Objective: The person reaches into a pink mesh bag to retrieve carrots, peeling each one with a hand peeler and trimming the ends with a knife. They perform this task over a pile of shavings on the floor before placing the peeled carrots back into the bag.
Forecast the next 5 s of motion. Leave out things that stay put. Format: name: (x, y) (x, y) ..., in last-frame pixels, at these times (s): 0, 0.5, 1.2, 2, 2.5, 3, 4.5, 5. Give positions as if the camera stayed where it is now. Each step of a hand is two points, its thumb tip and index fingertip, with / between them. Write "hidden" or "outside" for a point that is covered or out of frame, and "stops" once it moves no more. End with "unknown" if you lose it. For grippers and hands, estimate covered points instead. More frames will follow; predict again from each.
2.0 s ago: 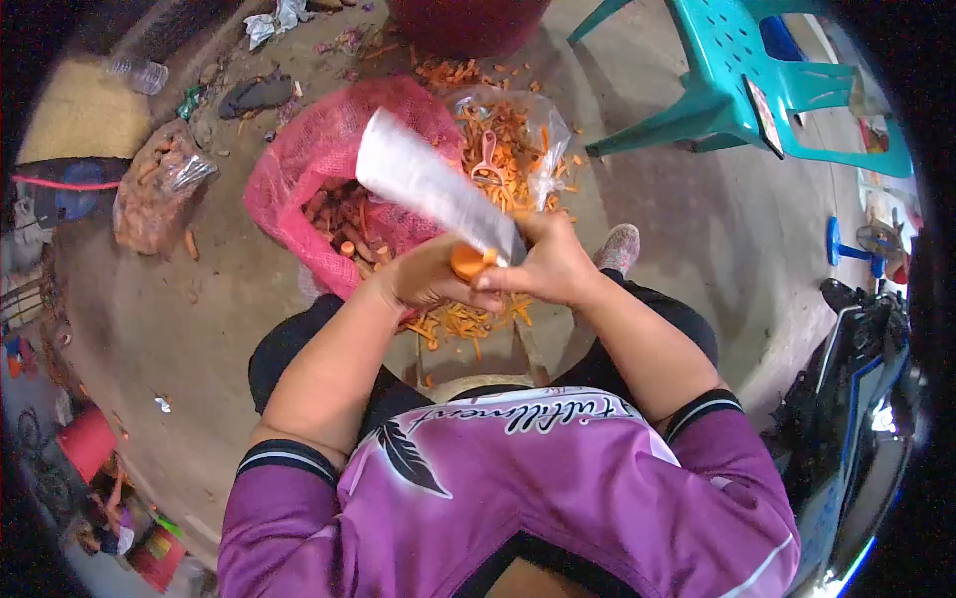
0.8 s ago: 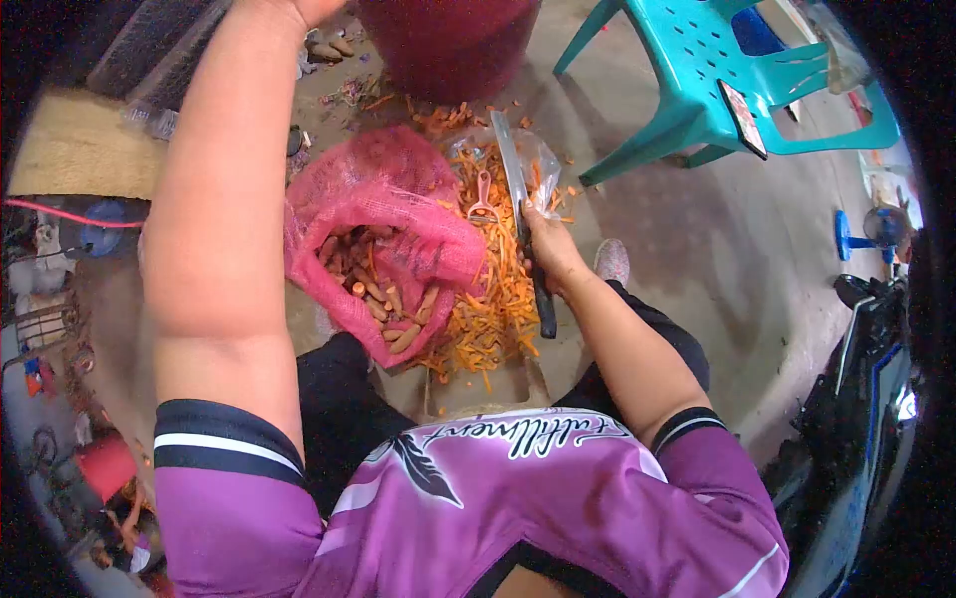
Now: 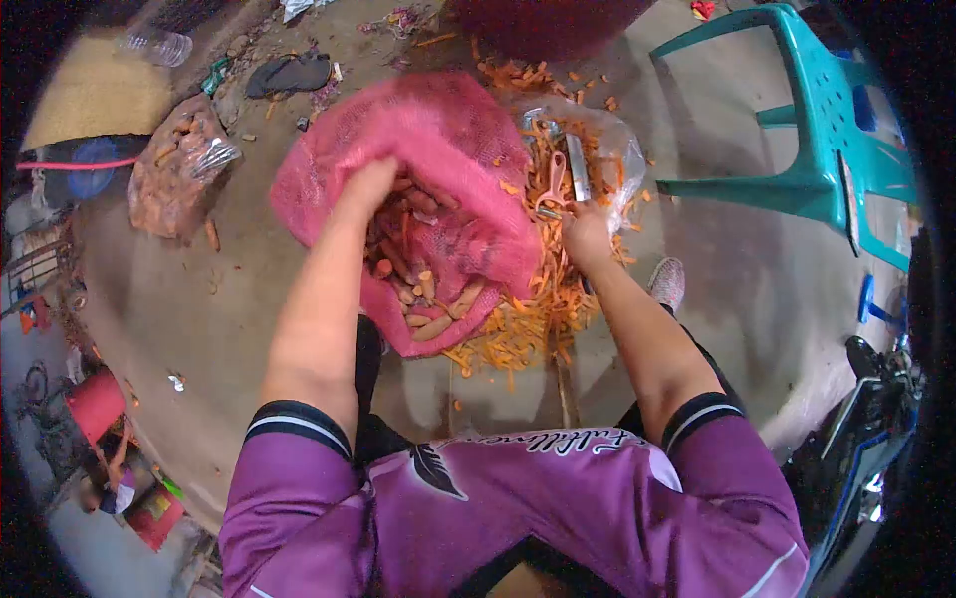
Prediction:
large knife with black handle: (580, 179) (583, 203) stops
pale pink hand peeler: (554, 185) (547, 183) (479, 115) (543, 122) (402, 229) (477, 105) (633, 250) (704, 255)
pink mesh bag of carrots: (411, 209) (419, 198) (406, 196) (409, 227) (387, 202) (396, 194) (411, 213) (411, 213)
left hand: (402, 152)/(409, 163) (409, 136)/(422, 151) (379, 125)/(369, 106) (378, 175)/(383, 176) (336, 144)/(327, 126) (334, 160)/(332, 139) (381, 213)/(373, 195) (538, 344)/(580, 339)
right hand: (567, 215)/(573, 210) (554, 205)/(572, 179) (451, 123)/(470, 131) (512, 166)/(518, 153) (404, 241)/(390, 220) (457, 106)/(467, 87) (615, 245)/(605, 253) (703, 288)/(687, 275)

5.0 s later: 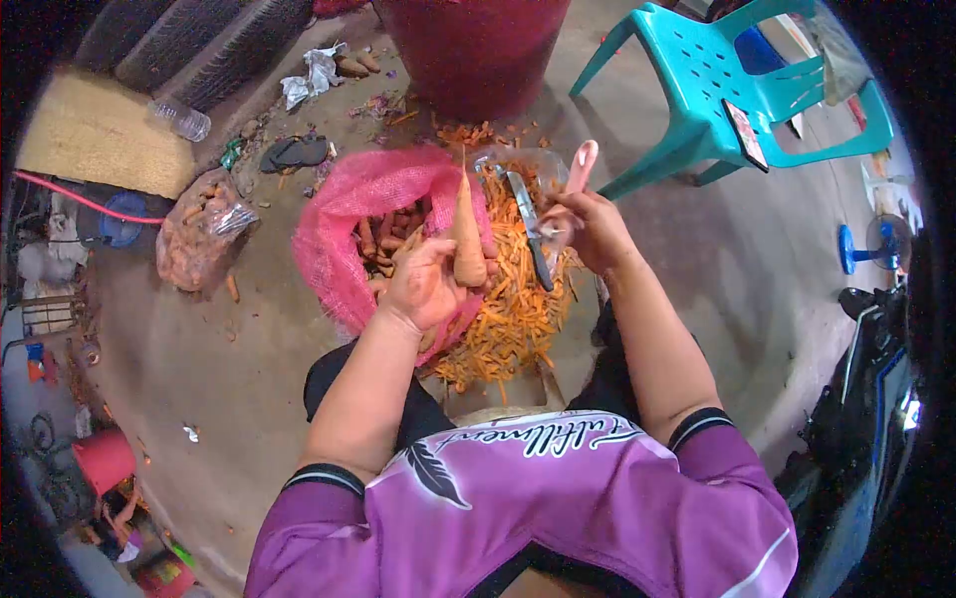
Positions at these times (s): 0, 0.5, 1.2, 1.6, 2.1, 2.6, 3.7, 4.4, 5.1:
pale pink hand peeler: (572, 187) (547, 181) (567, 182) (575, 185) (522, 223) (516, 229) (530, 213) (551, 203) (518, 234)
long tapered carrot: (468, 236) (488, 236) (501, 255) (517, 279) (496, 261) (500, 270) (503, 279) (492, 268) (492, 275)
left hand: (450, 231)/(479, 231) (475, 218)/(500, 222) (489, 228)/(512, 239) (509, 253)/(528, 272) (489, 234)/(508, 245) (489, 243)/(507, 254) (495, 240)/(513, 256) (485, 243)/(503, 253) (491, 238)/(507, 250)
right hand: (560, 193)/(553, 195) (535, 174)/(536, 188) (553, 166)/(555, 184) (558, 170)/(561, 183) (503, 222)/(511, 234) (500, 224)/(513, 234) (507, 215)/(521, 229) (531, 193)/(534, 209) (491, 237)/(505, 250)

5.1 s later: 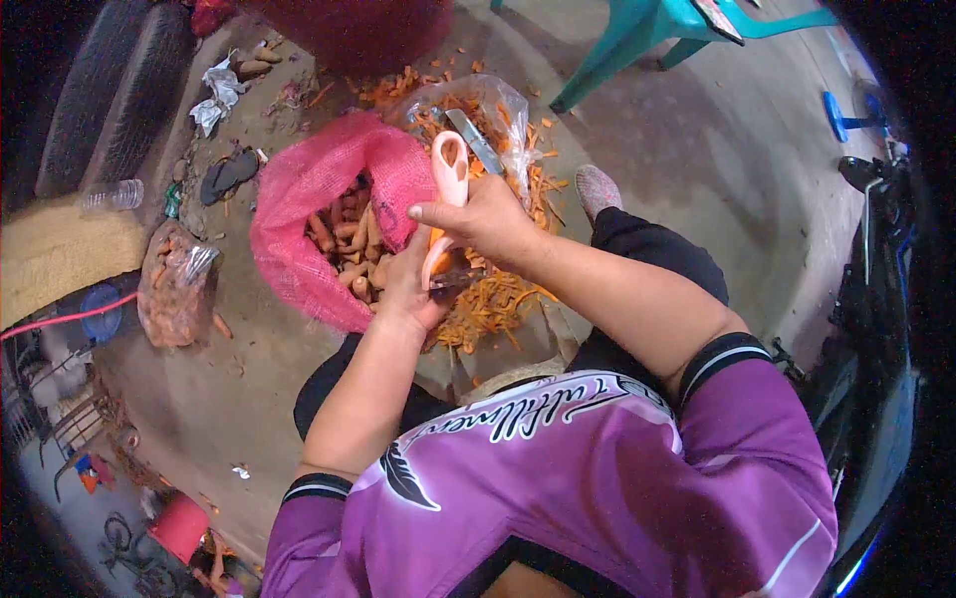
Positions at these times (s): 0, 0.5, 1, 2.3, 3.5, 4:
pale pink hand peeler: (450, 197) (453, 198) (451, 191) (472, 158) (483, 155) (474, 168)
long tapered carrot: (438, 251) (443, 255) (433, 246) (457, 258) (457, 257) (443, 244)
left hand: (422, 210)/(448, 215) (433, 218)/(457, 225) (417, 221)/(445, 219) (431, 227)/(463, 227) (438, 227)/(461, 228) (420, 225)/(448, 222)
right hand: (414, 215)/(441, 220) (418, 213)/(441, 220) (423, 206)/(446, 207) (440, 154)/(461, 165) (448, 163)/(470, 177) (442, 175)/(454, 185)

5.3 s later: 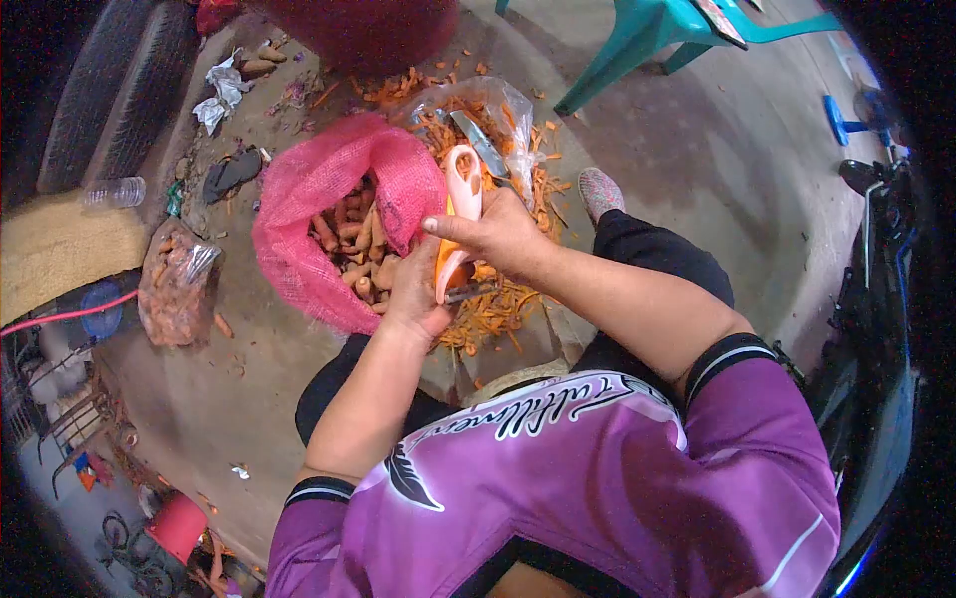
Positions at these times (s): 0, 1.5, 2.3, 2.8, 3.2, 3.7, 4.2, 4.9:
large knife with black handle: (476, 142) (476, 142) (483, 149) (465, 144) (436, 186) (421, 192) (397, 187) (395, 200)
pale pink hand peeler: (460, 212) (464, 116) (441, 175) stops
long tapered carrot: (447, 257) (381, 247) (381, 255) (396, 256) (414, 291) (420, 280) (396, 252) (407, 251)
left hand: (437, 222)/(465, 221) (363, 224)/(389, 232) (367, 238)/(394, 231) (388, 241)/(405, 220) (420, 278)/(446, 264) (421, 257)/(443, 257) (375, 210)/(397, 189) (373, 224)/(390, 209)
right hand: (430, 222)/(452, 227) (451, 105)/(465, 114) (500, 188)/(508, 177) (465, 156)/(466, 162) (453, 274)/(455, 221) (435, 259)/(449, 238) (405, 277)/(438, 219) (403, 270)/(437, 237)

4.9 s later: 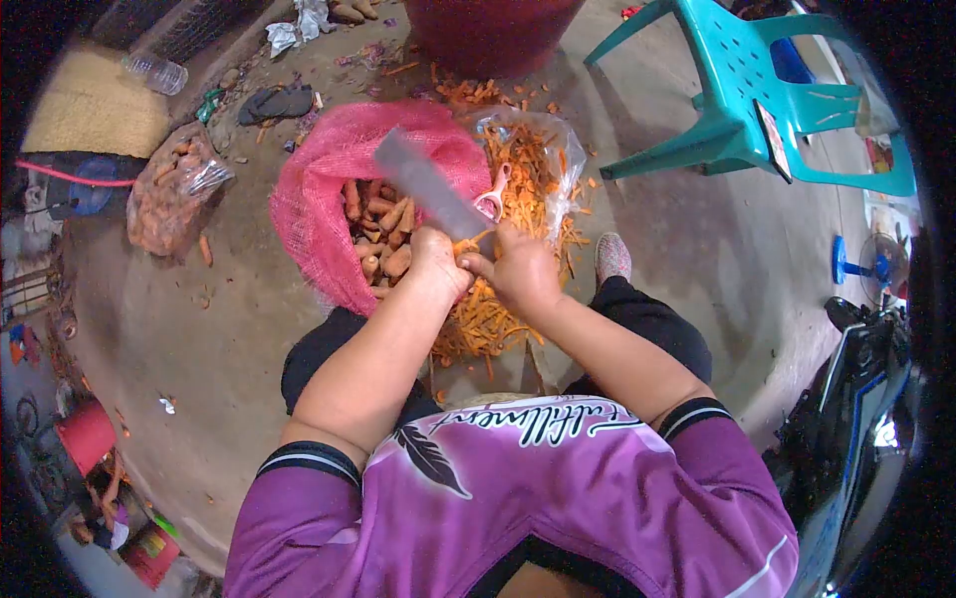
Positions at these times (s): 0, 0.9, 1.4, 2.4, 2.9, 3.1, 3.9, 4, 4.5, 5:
large knife with black handle: (442, 196) (537, 177) (524, 179) stops
pale pink hand peeler: (494, 196) (494, 196) (494, 196) (487, 193) (533, 178) (562, 208) (560, 174) (562, 170) (532, 197) (507, 225)
long tapered carrot: (465, 248) (448, 208) hidden hidden hidden hidden hidden hidden hidden hidden
brownish stubby carrot: hidden hidden hidden hidden (395, 186) (430, 223) (482, 203) (475, 201) (432, 203) (403, 219)
left hand: (442, 210)/(465, 203) (396, 176)/(446, 181) (345, 185)/(366, 191) (389, 208)/(383, 206) (388, 200)/(397, 170) (420, 227)/(437, 206) (482, 229)/(489, 211) (477, 222)/(487, 206) (432, 212)/(444, 217) (395, 238)/(407, 226)
right hand: (462, 264)/(500, 246) (520, 201)/(533, 201) unknown

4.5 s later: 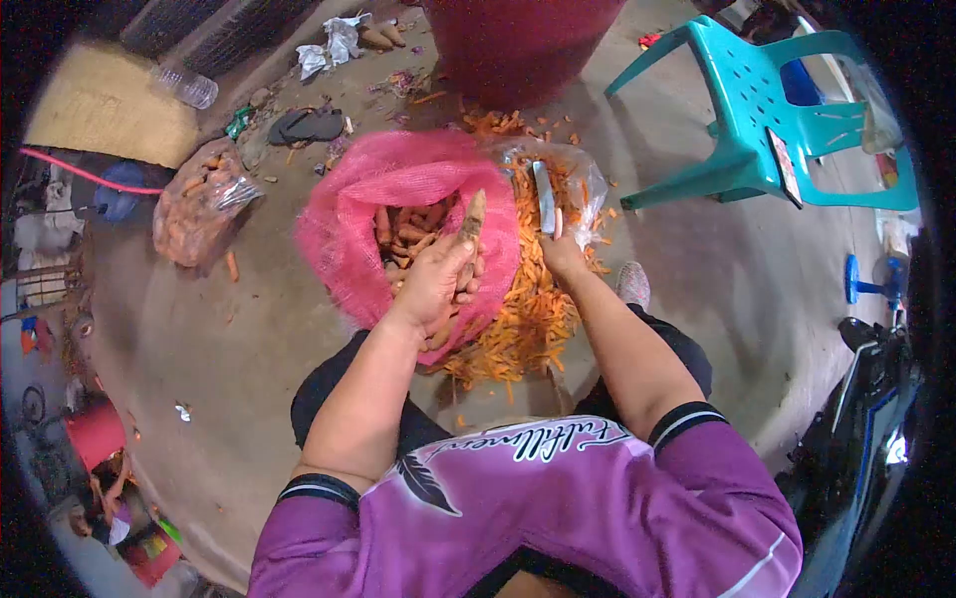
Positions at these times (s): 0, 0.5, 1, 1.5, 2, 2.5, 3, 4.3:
large knife with black handle: (545, 203) (550, 210) (568, 203) (509, 237) (498, 219) (559, 191) (517, 217) (517, 217)
pale pink hand peeler: (557, 229) (532, 255) (532, 255) (532, 255) (532, 255) (532, 255) (534, 252) (586, 238)
brownish stubby carrot: (469, 236) (440, 249) (456, 229) (474, 249) (493, 246) (490, 231) (465, 241) (514, 275)
left hand: (469, 244)/(480, 249) (433, 267)/(443, 256) (447, 245)/(460, 234) (476, 248)/(484, 243) (496, 239)/(498, 236) (482, 237)/(491, 218) (454, 237)/(463, 217) (499, 238)/(535, 255)
right hand: (540, 237)/(563, 227) (552, 258)/(560, 246) (558, 226)/(564, 236) (556, 318)/(559, 285) (550, 298)/(554, 278) (566, 242)/(579, 229) (537, 246)/(548, 249) (566, 216)/(551, 230)

